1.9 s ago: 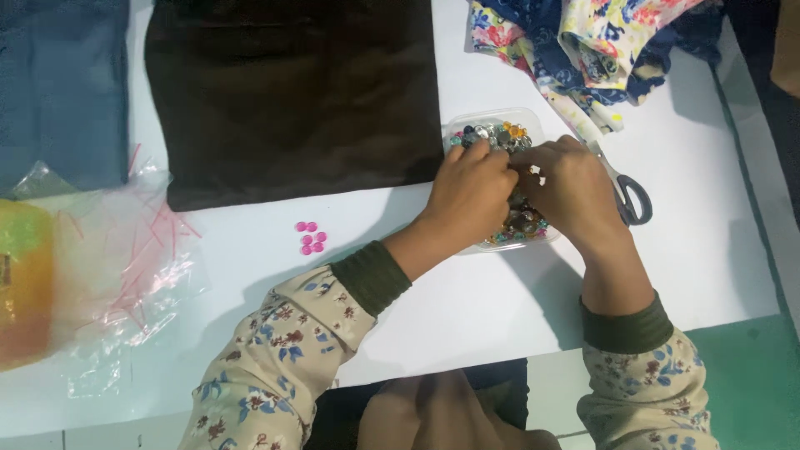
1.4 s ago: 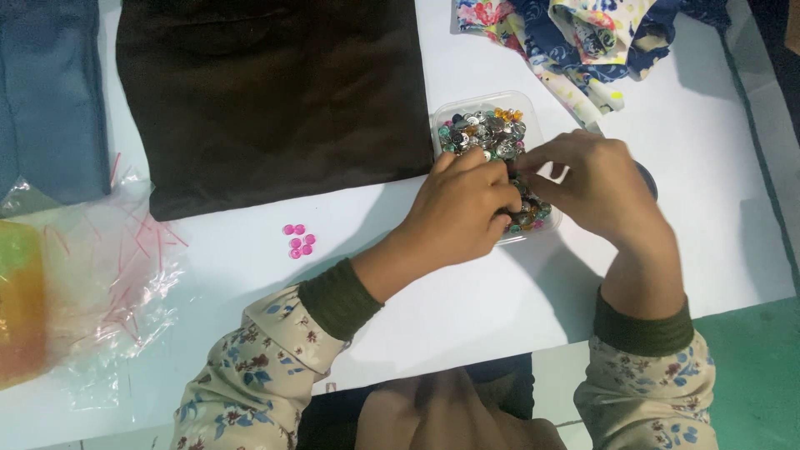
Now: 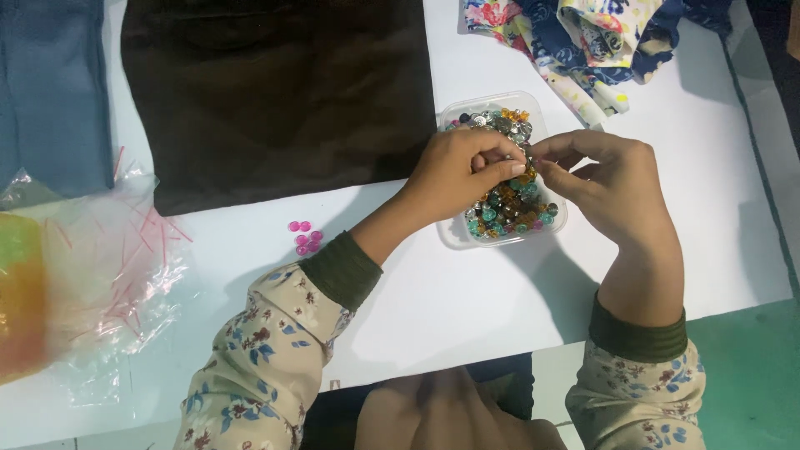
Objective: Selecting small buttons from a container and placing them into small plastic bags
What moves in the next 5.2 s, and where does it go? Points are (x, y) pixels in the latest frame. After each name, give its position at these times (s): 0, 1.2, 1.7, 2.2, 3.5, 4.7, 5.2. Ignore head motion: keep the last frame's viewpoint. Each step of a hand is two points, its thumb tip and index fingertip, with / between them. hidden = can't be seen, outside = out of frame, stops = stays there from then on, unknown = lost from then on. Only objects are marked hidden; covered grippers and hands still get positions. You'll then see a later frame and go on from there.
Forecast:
small clear zip bag: hidden hidden hidden hidden hidden (127, 283) (71, 312)
left hand: (519, 166)/(523, 163) (288, 270)/(290, 271) (294, 269)/(290, 269) (288, 268)/(281, 270) (92, 334)/(50, 319) (104, 294)/(102, 292) (80, 309)/(77, 307)
right hand: (538, 164)/(531, 154) (318, 265)/(312, 256) (315, 260)/(307, 251) (320, 260)/(310, 252) (122, 289)/(86, 284) (159, 271)/(141, 267) (58, 310)/(26, 320)

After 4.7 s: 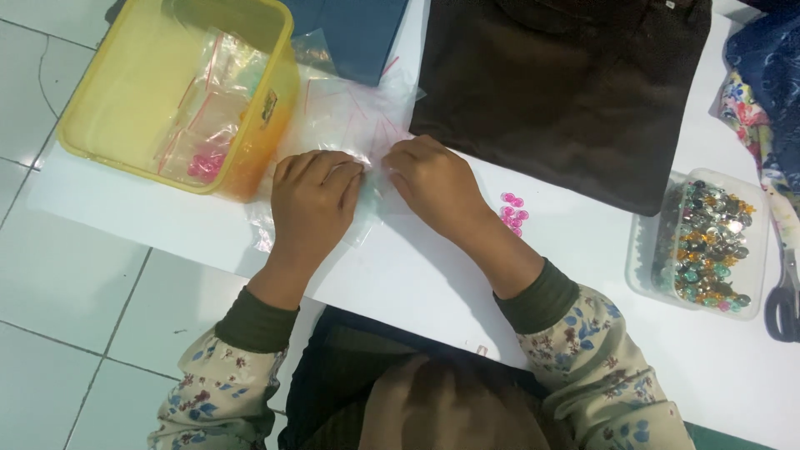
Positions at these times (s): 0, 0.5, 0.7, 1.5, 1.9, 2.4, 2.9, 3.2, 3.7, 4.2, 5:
small clear zip bag: (375, 172) (379, 174) (419, 157) (519, 149) (524, 165) (517, 171) (509, 181) (509, 179) (513, 168) (503, 151) (515, 168)
left hand: (357, 172)/(357, 169) (370, 175)/(370, 172) (401, 167)/(401, 164) (519, 153)/(508, 144) (517, 161)/(504, 162) (527, 177)/(523, 161) (525, 177)/(532, 120) (520, 191)/(532, 119) (514, 183)/(524, 141) (518, 169)/(523, 110) (531, 191)/(538, 126)
right hand: (400, 176)/(389, 165) (381, 167)/(370, 162) (416, 162)/(414, 123) (561, 156)/(564, 123) (543, 168)/(549, 165) (528, 179)/(530, 174) (532, 178)/(530, 170) (526, 185)/(526, 181) (540, 174)/(540, 156) (514, 203)/(509, 192) (547, 156)/(554, 136)

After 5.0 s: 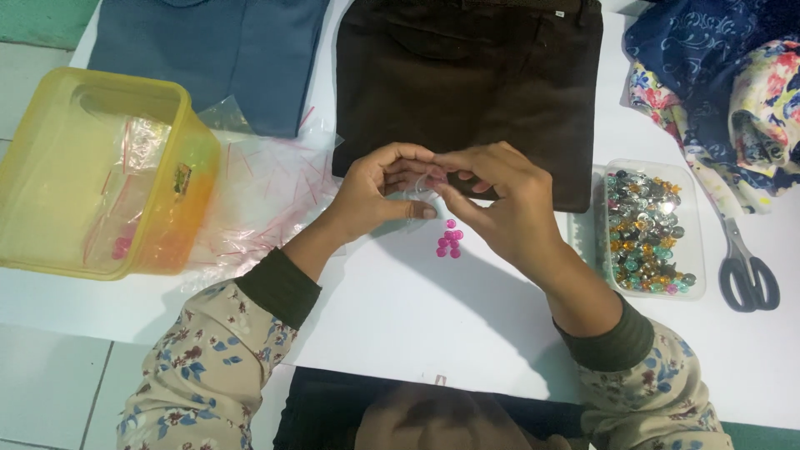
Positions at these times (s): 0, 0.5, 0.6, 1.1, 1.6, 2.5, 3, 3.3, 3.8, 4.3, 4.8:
pink button: (450, 224) (449, 221) (450, 220) (455, 196) hidden hidden hidden hidden hidden hidden hidden
pink button: (448, 235) (448, 235) (448, 235) (448, 235) (448, 235) (448, 235) (448, 235) (450, 236) (458, 200) hidden hidden
pink button: (458, 234) (458, 234) (458, 234) (458, 234) (458, 234) (454, 201) hidden hidden hidden hidden hidden
pink button: (452, 244) (452, 244) (452, 244) (452, 244) (452, 244) (452, 244) (452, 244) (452, 244) (452, 244) (452, 244) (470, 241)
left hand: (439, 217)/(434, 155) (428, 202)/(420, 146) (430, 201)/(421, 145) (437, 208)/(431, 148) (436, 207)/(431, 149) (440, 221)/(438, 159) (436, 204)/(428, 147) (435, 208)/(429, 150) stops
right hand: (437, 184)/(436, 165) (447, 217)/(451, 215) (449, 225)/(449, 221) (453, 201)/(455, 189) (470, 219)/(462, 206) (457, 217)/(454, 198) (462, 242)/(463, 235) (455, 243)/(454, 236) (463, 215)/(462, 197) (475, 244)/(473, 231) (477, 249)/(472, 244)

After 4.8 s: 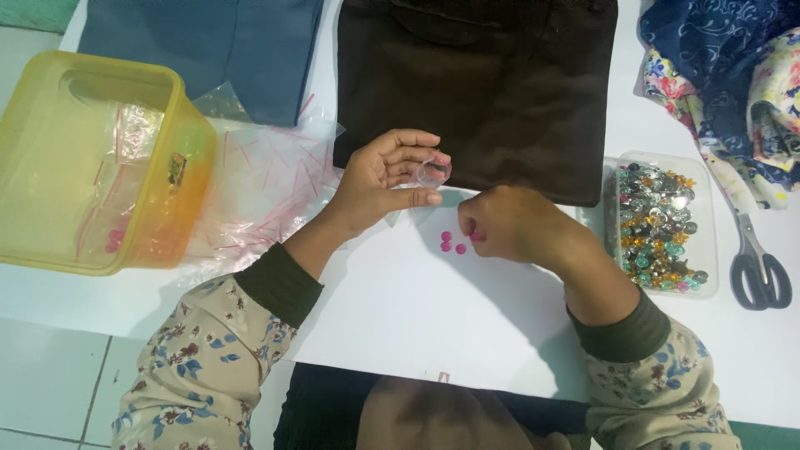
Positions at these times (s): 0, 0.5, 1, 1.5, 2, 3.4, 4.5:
small clear zip bag: (426, 185) (435, 201) (427, 188) (428, 189) (427, 189) (424, 188) (417, 178)
pink button: (446, 236) (446, 236) (446, 236) (446, 236) (446, 236) (469, 228) hidden
pink button: (475, 236) (445, 188) hidden hidden hidden hidden hidden
left hand: (443, 201)/(438, 142) (448, 220)/(448, 150) (445, 204)/(438, 138) (444, 206)/(440, 140) (444, 206)/(438, 140) (441, 202)/(437, 137) (430, 181)/(422, 129)
right hand: (481, 243)/(476, 238) (456, 202)/(452, 175) (467, 256)/(470, 248) (474, 248)/(474, 244) (473, 247)/(473, 238) (471, 241)/(470, 227) (450, 253)/(447, 248)

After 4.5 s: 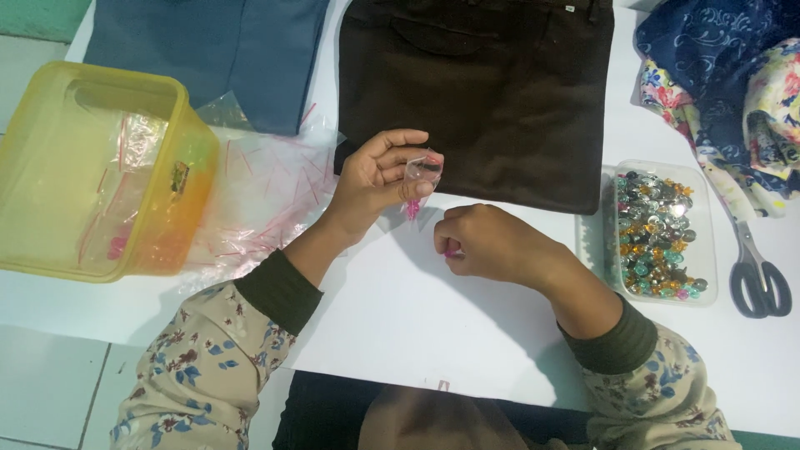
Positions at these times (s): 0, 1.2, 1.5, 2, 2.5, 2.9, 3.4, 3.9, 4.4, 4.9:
small clear zip bag: (419, 185) (439, 197) (437, 212) (424, 193) (378, 236) (122, 241) (143, 243) (132, 252) (92, 265) hidden
left hand: (432, 188)/(424, 137) (446, 197)/(442, 177) (441, 182)/(444, 177) (454, 206)/(441, 178) (378, 206)/(384, 210) (50, 192)/(49, 193) (4, 227)/(5, 205) (56, 242)/(61, 216) (75, 214)/(59, 192) (500, 225)/(512, 219)
right hand: (451, 259)/(448, 254) (448, 200)/(450, 193) (447, 189)/(454, 173) (449, 189)/(453, 180) (394, 210)/(398, 197) (116, 228)/(132, 217) (129, 223)/(128, 225) (133, 246)/(139, 229) (112, 203)/(125, 204) (557, 228)/(554, 209)

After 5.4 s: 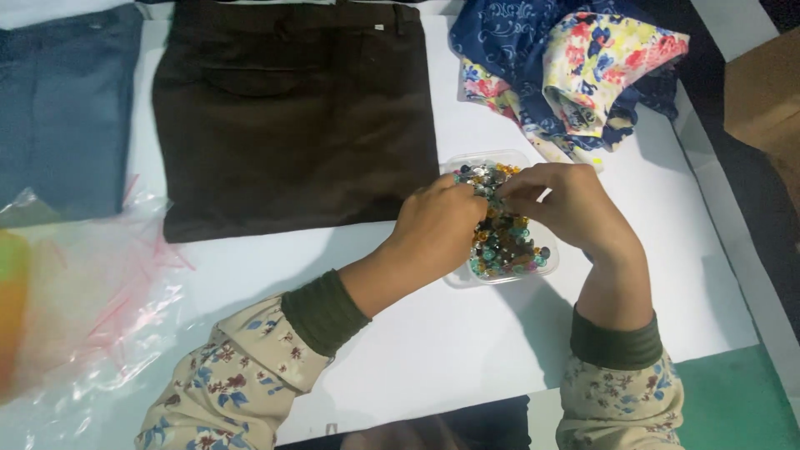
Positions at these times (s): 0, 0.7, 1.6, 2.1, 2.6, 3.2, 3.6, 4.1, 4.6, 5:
left hand: (466, 227)/(476, 220) (476, 228)/(480, 221) (463, 236)/(461, 232) (462, 232)/(458, 236) (466, 229)/(464, 226) (314, 255)/(313, 250) (299, 249)/(301, 242) (340, 257)/(346, 250) (469, 215)/(467, 210) (470, 222)/(465, 216)
right hand: (507, 208)/(500, 191) (500, 214)/(494, 195) (501, 229)/(494, 207) (488, 234)/(481, 211) (486, 205)/(483, 185) (338, 259)/(329, 254) (317, 250)/(308, 243) (384, 221)/(367, 214) (490, 181)/(476, 170) (482, 188)/(476, 176)

